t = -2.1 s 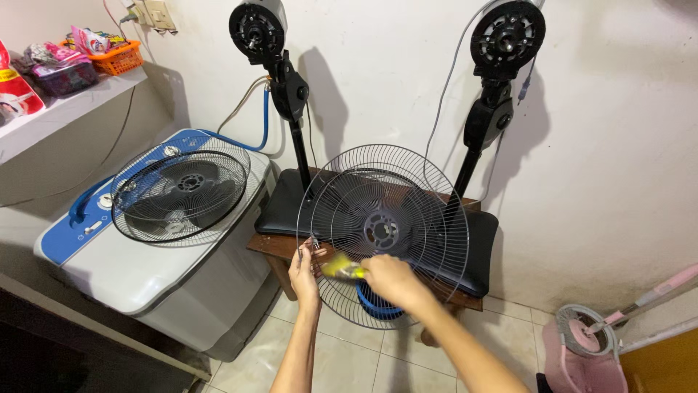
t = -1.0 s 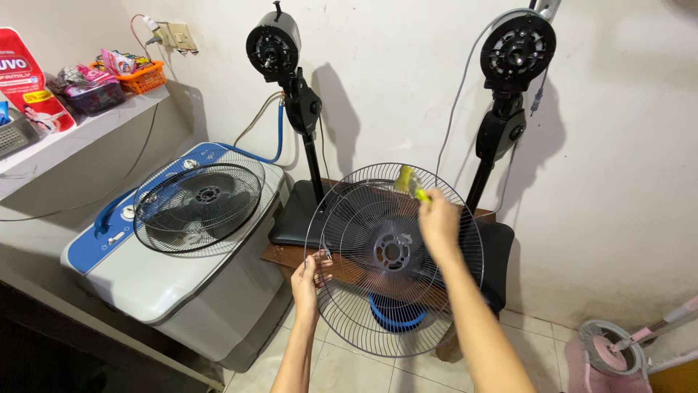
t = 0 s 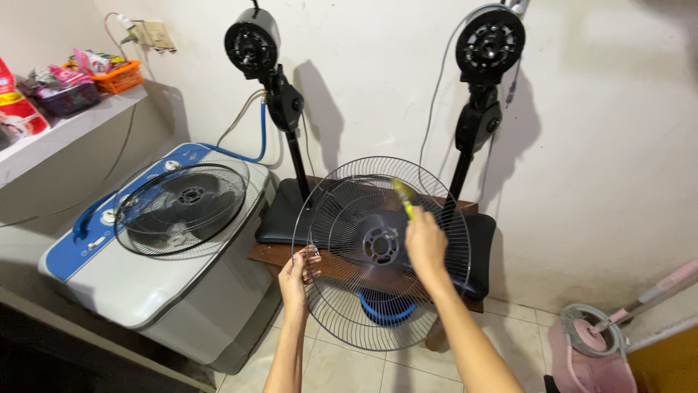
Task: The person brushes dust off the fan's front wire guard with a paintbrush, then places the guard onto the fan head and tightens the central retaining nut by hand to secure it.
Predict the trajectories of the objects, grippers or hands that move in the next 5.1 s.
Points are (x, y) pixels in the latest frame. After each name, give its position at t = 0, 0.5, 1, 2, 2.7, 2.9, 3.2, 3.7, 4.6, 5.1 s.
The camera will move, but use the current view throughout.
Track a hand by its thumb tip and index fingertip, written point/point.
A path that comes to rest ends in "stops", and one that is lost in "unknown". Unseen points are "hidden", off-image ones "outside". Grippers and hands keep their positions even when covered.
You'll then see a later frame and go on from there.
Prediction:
round wire fan guard: (382, 249) (453, 258) (563, 255) (585, 198) (611, 179) (611, 183) (610, 182) (613, 190) (594, 205) (595, 206)
yellow paintbrush: (406, 202) (520, 214) (514, 224) (647, 209) (622, 240) (628, 207) (581, 233) (555, 201) (566, 158) (568, 165)
left hand: (297, 249)/(312, 245) (370, 243)/(384, 241) (473, 229)/(485, 230) (502, 172)/(511, 174) (520, 179)/(526, 178) (520, 185)/(527, 183) (519, 189)/(525, 186) (514, 189)/(522, 188) (501, 198)/(509, 197) (504, 197)/(511, 195)
right hand: (412, 223)/(415, 212) (525, 231)/(527, 219) (529, 246)/(527, 229) (648, 232)/(656, 218) (634, 257)/(627, 239) (649, 231)/(642, 213) (599, 252)/(586, 232) (568, 224)/(564, 207) (586, 177)/(582, 164) (589, 190)/(583, 180)

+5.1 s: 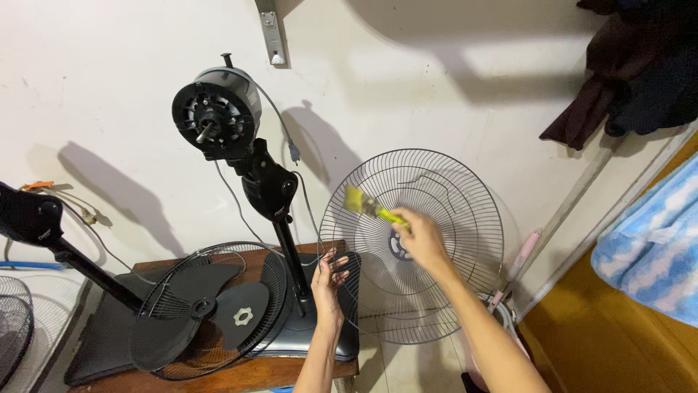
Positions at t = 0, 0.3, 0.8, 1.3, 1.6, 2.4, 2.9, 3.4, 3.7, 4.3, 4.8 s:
round wire fan guard: (409, 243) (400, 238) (393, 232) (406, 236) (416, 248) (407, 217) (404, 210) (413, 218) (417, 226) (406, 231) (405, 219)
yellow paintbrush: (373, 209) (469, 183) (518, 186) (534, 154) (531, 143) (415, 259) (382, 265) (370, 251) (433, 163) (406, 165) (355, 235)
left hand: (322, 259)/(334, 250) (313, 257)/(327, 249) (305, 263)/(321, 253) (319, 255)/(327, 246) (321, 233)/(341, 230) (315, 225)/(333, 220) (321, 236)/(335, 226) (326, 237)/(340, 228) (323, 235)/(340, 228) (308, 238)/(330, 233) (314, 234)/(332, 226)
right hand: (396, 231)/(390, 220) (480, 206)/(484, 200) (482, 208)/(495, 206) (496, 187)/(509, 183) (502, 179)/(512, 177) (434, 270)/(422, 251) (398, 281)/(395, 273) (394, 259)/(388, 255) (448, 180)/(451, 174) (425, 184)/(423, 175) (380, 255)/(377, 242)

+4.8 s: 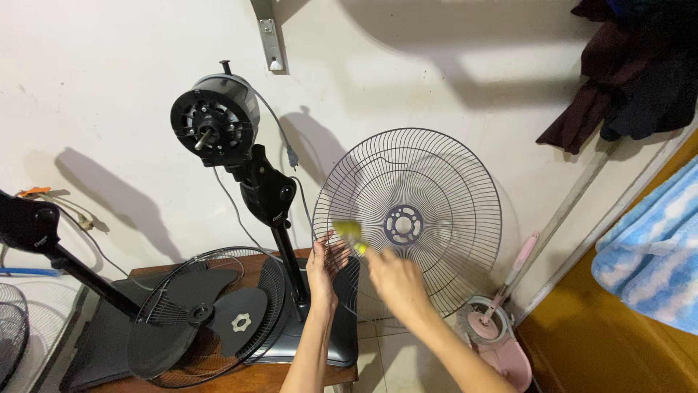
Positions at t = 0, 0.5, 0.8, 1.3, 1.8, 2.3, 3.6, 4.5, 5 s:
round wire fan guard: (406, 225) (404, 232) (404, 233) (411, 236) (382, 226) (394, 232) (424, 243) (418, 240) (410, 234)
yellow paintbrush: (356, 241) (438, 181) (394, 192) (403, 197) (502, 201) (535, 209) (414, 182) (461, 171) (480, 179)
left hand: (315, 240)/(332, 232) (312, 245)/(330, 237) (311, 249)/(329, 241) (319, 247)/(337, 239) (295, 253)/(313, 243) (304, 263)/(324, 253) (322, 245)/(341, 238) (321, 248)/(340, 245) (316, 254)/(334, 247)
right hand: (381, 262)/(378, 248) (446, 206)/(449, 197) (413, 214)/(412, 202) (419, 224)/(421, 214) (494, 229)/(504, 229) (493, 231)/(505, 229) (426, 212)/(425, 186) (467, 200)/(470, 178) (477, 206)/(485, 183)

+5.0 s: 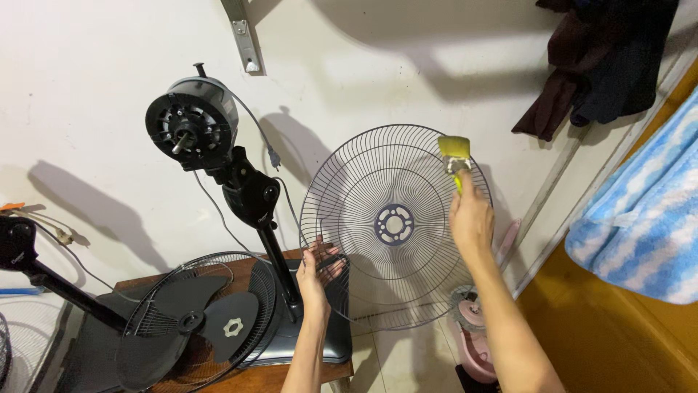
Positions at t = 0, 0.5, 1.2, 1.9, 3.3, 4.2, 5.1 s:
round wire fan guard: (395, 225) (387, 219) (371, 205) (362, 189) (386, 224) (356, 207) (355, 195)
yellow paintbrush: (458, 167) (424, 199) (467, 224) (390, 262) (394, 156) (447, 195) (443, 208)
left hand: (304, 250)/(321, 243) (296, 254)/(315, 242) (281, 251)/(300, 236) (277, 254)/(292, 234) (295, 260)/(312, 248) (273, 257)/(286, 239) (281, 252)/(287, 234)
right hand: (456, 193)/(463, 170) (436, 221)/(434, 202) (495, 238)/(473, 223) (414, 285)/(400, 267) (395, 194)/(399, 174) (462, 212)/(461, 201) (451, 227)/(449, 213)

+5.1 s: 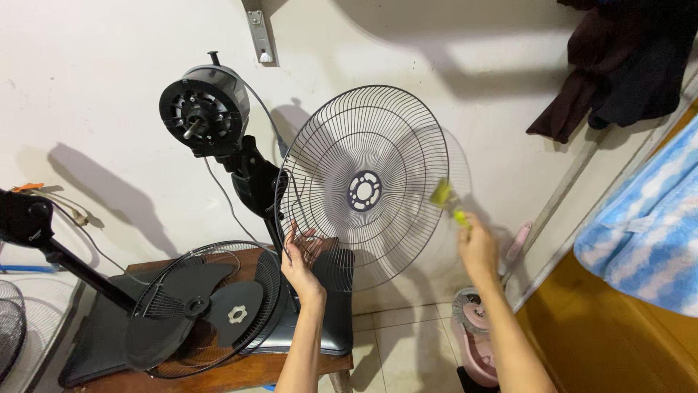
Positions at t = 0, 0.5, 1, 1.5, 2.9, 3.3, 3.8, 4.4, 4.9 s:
round wire fan guard: (363, 190) (371, 185) (380, 192) (409, 228) (391, 235) (371, 219) (339, 230) (332, 238) (333, 238)
yellow paintbrush: (453, 206) (372, 265) (437, 216) (390, 259) (461, 148) (404, 237) (385, 252) (364, 279) (388, 260)
left hand: (286, 243)/(293, 225) (300, 239)/(305, 222) (313, 234)/(318, 223) (360, 226)/(348, 224) (319, 191)/(324, 209) (298, 182)/(303, 204) (297, 183)/(297, 209) (296, 192)/(294, 216) (291, 195)/(291, 219)
right hand: (459, 226)/(458, 212) (393, 286)/(386, 272) (432, 263)/(425, 248) (405, 295)/(411, 291) (473, 181)/(478, 153) (419, 260)/(413, 235) (399, 266)/(394, 247) (380, 294)/(372, 279) (396, 277)/(394, 262)

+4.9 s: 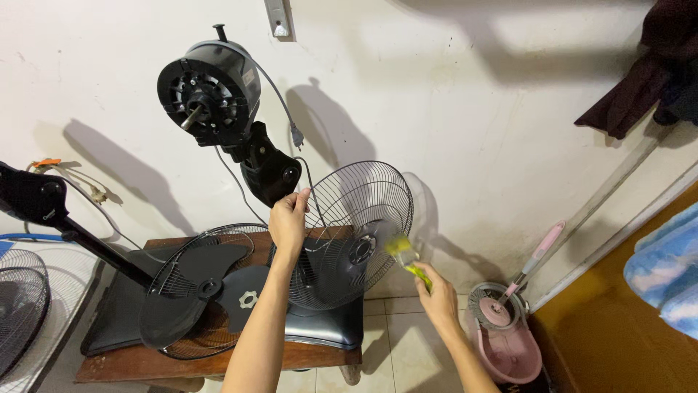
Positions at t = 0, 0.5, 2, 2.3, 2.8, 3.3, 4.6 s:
round wire fan guard: (349, 237) (351, 240) (391, 192) (392, 194) (396, 202) (394, 220) (397, 236)
yellow paintbrush: (408, 260) (391, 230) (424, 274) (385, 267) (441, 248) (428, 228) (426, 181)
left hand: (306, 188)/(305, 213) (314, 193)/(315, 217) (296, 209)/(311, 226) (300, 213)/(315, 228) (295, 219)/(309, 235) (306, 217)/(318, 237) (324, 214)/(330, 234)
right hand: (416, 279)/(415, 263) (405, 255)/(403, 234) (452, 300)/(435, 272) (420, 299)/(403, 273) (467, 286)/(455, 260) (453, 262)/(446, 237) (466, 203)/(449, 184)

